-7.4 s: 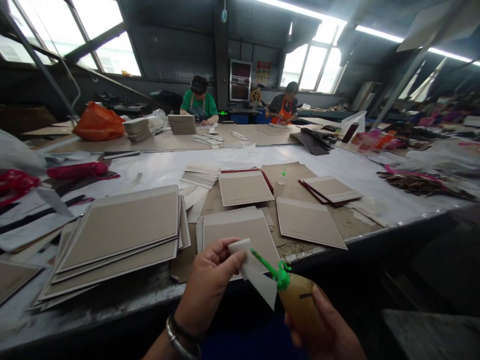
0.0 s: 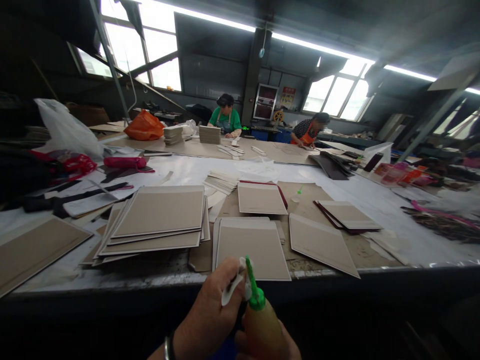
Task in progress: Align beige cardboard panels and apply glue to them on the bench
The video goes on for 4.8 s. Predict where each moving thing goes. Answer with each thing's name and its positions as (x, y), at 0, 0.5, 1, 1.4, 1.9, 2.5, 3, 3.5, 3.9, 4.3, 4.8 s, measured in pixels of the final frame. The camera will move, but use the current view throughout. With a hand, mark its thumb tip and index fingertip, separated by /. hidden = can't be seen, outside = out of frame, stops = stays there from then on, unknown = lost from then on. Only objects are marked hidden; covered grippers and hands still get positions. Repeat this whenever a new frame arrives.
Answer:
white paper scrap: (238, 280) (227, 255) (239, 252) (252, 237) (254, 246) (256, 282) (257, 279) (233, 230) (266, 267) (306, 296) (306, 309)
amber glue bottle with green nozzle: hidden hidden (267, 324) (266, 302) (272, 295) (284, 307) (291, 314) (340, 342) (348, 353) (332, 353) (325, 341)
left hand: (247, 276)/(245, 288) (228, 251)/(226, 265) (237, 253)/(248, 255) (261, 240)/(258, 257) (266, 257)/(260, 272) (263, 277)/(257, 282) (262, 275)/(253, 284) (236, 235)/(231, 232) (279, 274)/(271, 285) (321, 305)/(319, 303) unknown

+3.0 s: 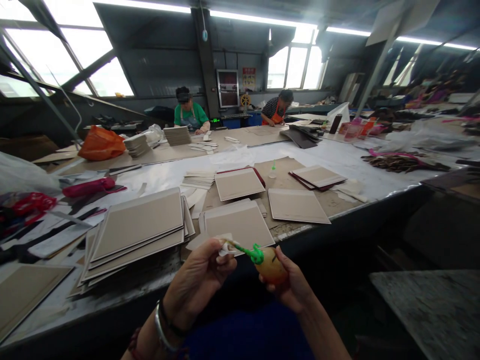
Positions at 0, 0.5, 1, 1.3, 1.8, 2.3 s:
white paper scrap: (223, 246) (197, 214) (239, 236) (269, 246) (269, 254) (269, 264)
amber glue bottle with green nozzle: (271, 266) (313, 273) (317, 278) (304, 282) (298, 275) (302, 296)
left hand: (228, 241)/(220, 251) (200, 217)/(196, 216) (248, 238)/(247, 249) (279, 247)/(281, 248) unknown
right hand: (272, 246)/(261, 256) (314, 261)/(300, 264) (320, 260)/(303, 266) (309, 262)/(294, 272) (313, 266)/(295, 273) (307, 270)/(285, 281)

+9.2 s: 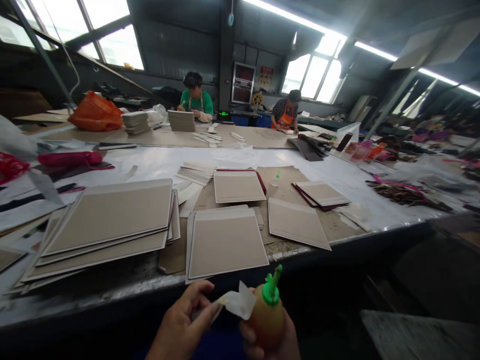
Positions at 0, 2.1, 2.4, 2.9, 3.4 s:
amber glue bottle with green nozzle: (267, 316) (276, 282) (276, 288) (230, 273) (221, 272)
left hand: (218, 301)/(217, 292) (282, 299)/(278, 264) (218, 295)/(219, 279) (187, 282)/(194, 270) (185, 283)/(191, 270)

